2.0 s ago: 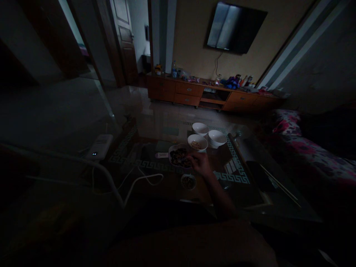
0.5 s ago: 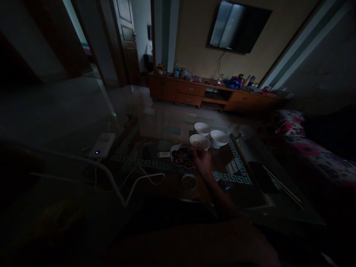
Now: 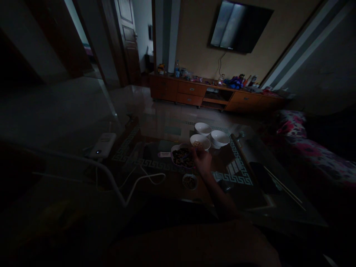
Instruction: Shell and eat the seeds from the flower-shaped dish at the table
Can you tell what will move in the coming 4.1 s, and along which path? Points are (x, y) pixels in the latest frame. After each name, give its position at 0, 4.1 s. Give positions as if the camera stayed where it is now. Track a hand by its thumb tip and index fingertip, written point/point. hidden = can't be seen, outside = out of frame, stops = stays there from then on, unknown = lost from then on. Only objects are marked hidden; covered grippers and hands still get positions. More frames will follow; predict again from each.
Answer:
left hand: (255, 256)/(259, 266) outside

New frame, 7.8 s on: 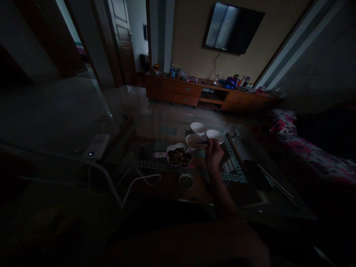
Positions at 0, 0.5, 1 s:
metal spoon: (202, 143) (192, 155) (191, 155)
right hand: (212, 141)/(208, 143) (196, 150)/(195, 154) (194, 150)/(194, 156)

